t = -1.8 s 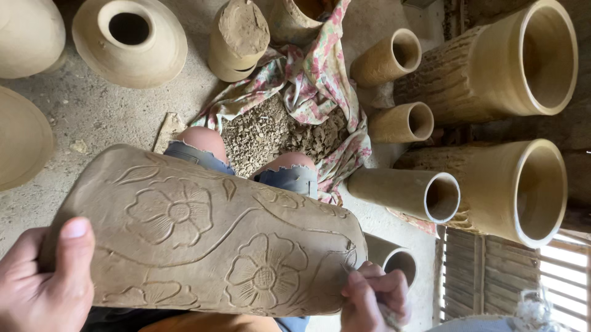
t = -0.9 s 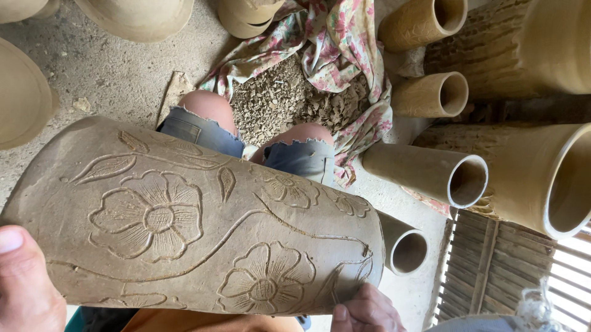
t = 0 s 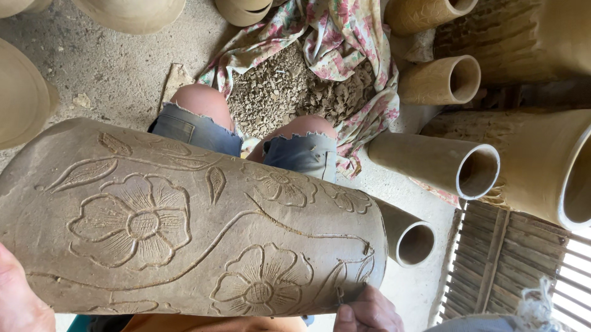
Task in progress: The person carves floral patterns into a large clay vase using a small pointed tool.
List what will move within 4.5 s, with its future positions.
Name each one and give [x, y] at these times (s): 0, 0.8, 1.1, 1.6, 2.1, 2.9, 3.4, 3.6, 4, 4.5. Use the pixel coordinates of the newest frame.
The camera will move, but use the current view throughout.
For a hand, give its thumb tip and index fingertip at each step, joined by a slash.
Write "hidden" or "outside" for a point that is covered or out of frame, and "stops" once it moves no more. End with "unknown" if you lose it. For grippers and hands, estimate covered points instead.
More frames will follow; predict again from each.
large clay vase with floral carvings: [185, 226] [201, 224] [247, 233] [265, 201] [253, 199] [266, 194] [268, 188] [269, 186] stops
small pointed carving tool: [341, 300] hidden hidden hidden [357, 186] [354, 182] [375, 181] [385, 182] [367, 181] [380, 172]
left hand: [10, 223]/[46, 252] outside/[28, 261] [35, 191]/[72, 229] [332, 43]/[313, 61] [288, 24]/[283, 24] [305, 12]/[299, 26] [309, 11]/[290, 46] [309, 9]/[286, 47] [311, 7]/[288, 42] [311, 8]/[292, 41]
right hand: [343, 300]/[351, 311] [364, 225]/[359, 196] [406, 197]/[367, 183] [400, 266]/[385, 232] [347, 190]/[351, 177] [335, 183]/[352, 180] [354, 178]/[369, 177] [360, 176]/[372, 177] [347, 181]/[361, 179] [363, 171]/[377, 170]

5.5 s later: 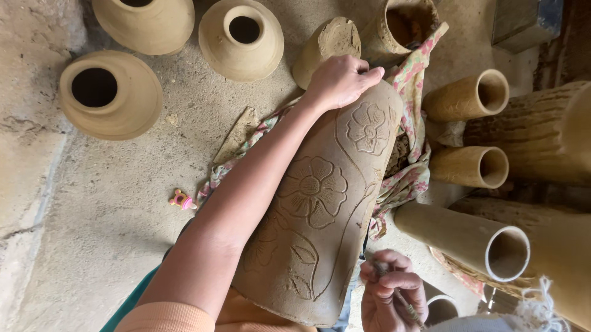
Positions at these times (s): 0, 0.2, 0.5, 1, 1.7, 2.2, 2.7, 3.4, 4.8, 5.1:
small pointed carving tool: [399, 297] [399, 275] [371, 272] [363, 273] [356, 270] [362, 277] [361, 272] [371, 251] [431, 241] [417, 243]
right hand: [382, 289]/[386, 286] [381, 282]/[392, 265] [348, 287]/[359, 268] [337, 291]/[350, 274] [327, 288]/[344, 267] [333, 284]/[354, 269] [334, 287]/[350, 265] [343, 247]/[361, 237] [396, 235]/[411, 226] [391, 250]/[400, 235]

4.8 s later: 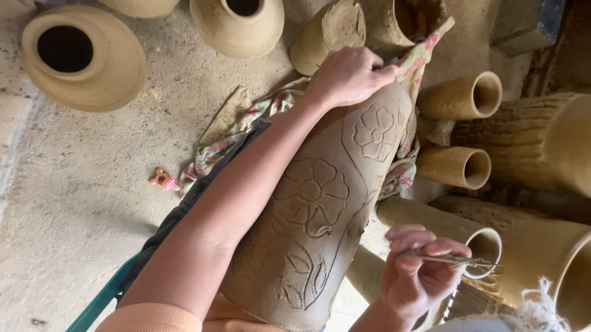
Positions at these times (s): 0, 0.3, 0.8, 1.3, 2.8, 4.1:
large clay vase with floral carvings: [316, 203] [312, 202] [309, 197] [310, 197] [310, 192] [308, 193]
small pointed carving tool: [443, 259] [426, 258] [376, 315] outside [370, 319] [382, 270]
left hand: [395, 70]/[371, 91] [396, 70]/[375, 85] [397, 68]/[381, 80] [399, 67]/[384, 75] [398, 67]/[377, 72] [392, 66]/[381, 76]
right hand: [406, 249]/[422, 241] [399, 263]/[409, 248] [354, 305]/[372, 302] [331, 324]/[351, 317] [341, 317]/[358, 311] [354, 266]/[372, 260]

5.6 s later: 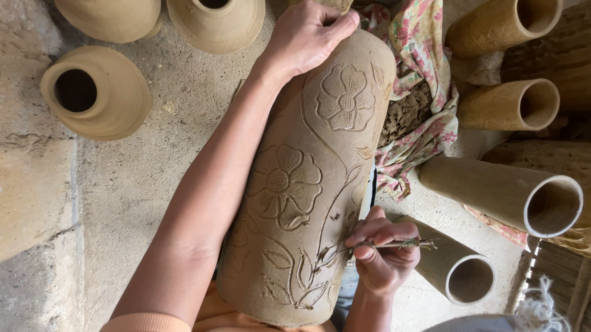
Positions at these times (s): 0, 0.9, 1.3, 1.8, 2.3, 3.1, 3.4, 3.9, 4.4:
small pointed carving tool: [388, 244] [390, 251] [354, 205] [352, 197] [359, 185] [360, 185] [360, 173] [364, 169] hidden
left hand: [357, 16]/[332, 48] [353, 21]/[330, 55] [348, 18]/[330, 52] [350, 17]/[339, 45] [350, 17]/[340, 43] [349, 13]/[342, 36] [349, 14]/[338, 43] [348, 17]/[332, 47] [349, 25]/[324, 57]
right hand: [359, 252]/[377, 241] [365, 254]/[379, 237] [327, 231]/[338, 211] [324, 228]/[334, 207] [325, 200]/[342, 186] [332, 210]/[345, 191] [330, 198]/[340, 178] [329, 180]/[346, 166] [333, 226]/[341, 217]

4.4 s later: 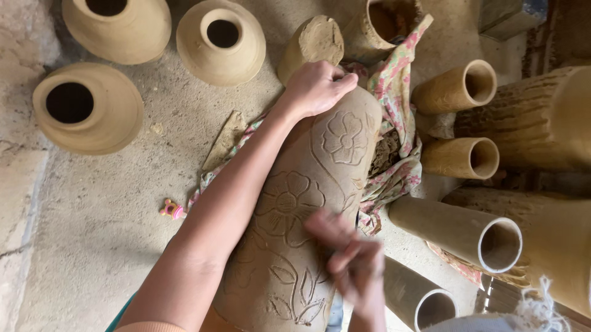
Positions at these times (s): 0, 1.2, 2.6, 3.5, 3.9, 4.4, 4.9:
large clay vase with floral carvings: [294, 214] [302, 206] [300, 212] [296, 196] [296, 196] [289, 196] [296, 204]
small pointed carving tool: hidden [363, 178] [356, 161] [504, 289] [509, 295] [370, 230] [377, 227]
left hand: [355, 79]/[331, 101] [354, 80]/[341, 94] [354, 78]/[343, 87] [330, 272]/[344, 244] outside/[345, 329] [367, 81]/[354, 82] [373, 76]/[346, 89]
right hand: [336, 248]/[342, 240] [340, 203]/[348, 189] [337, 185]/[343, 173] [521, 301]/[513, 286] [489, 296]/[500, 287] [348, 229]/[362, 225] [358, 223]/[371, 223]

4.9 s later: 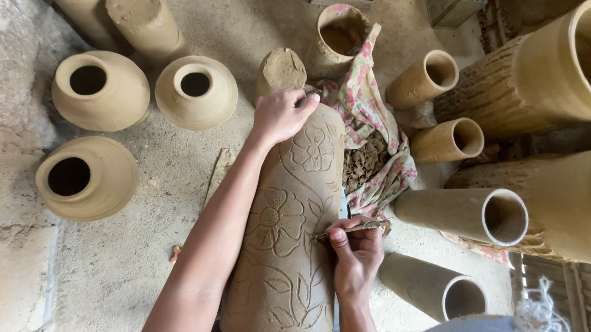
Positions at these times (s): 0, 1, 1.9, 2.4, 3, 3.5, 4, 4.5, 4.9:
large clay vase with floral carvings: [288, 226] [288, 228] [284, 209] [292, 221] [307, 215] [308, 219] stops
small pointed carving tool: [353, 229] [358, 232] [454, 231] [365, 182] [312, 171] [298, 180] [302, 162] [294, 176] [279, 174]
left hand: [317, 98]/[300, 114] [318, 98]/[301, 116] [330, 327]/[326, 300] [272, 109]/[272, 97] [283, 117]/[289, 126] [284, 115]/[289, 127] [285, 113]/[291, 130] [286, 115]/[289, 135] [283, 115]/[289, 129]
right hand: [335, 229]/[347, 226] [334, 238]/[349, 231] [439, 231]/[446, 228] [346, 205]/[351, 187] [313, 190]/[306, 185] [307, 192]/[294, 194] [295, 181]/[293, 174] [302, 190]/[291, 188] [288, 187]/[278, 185]

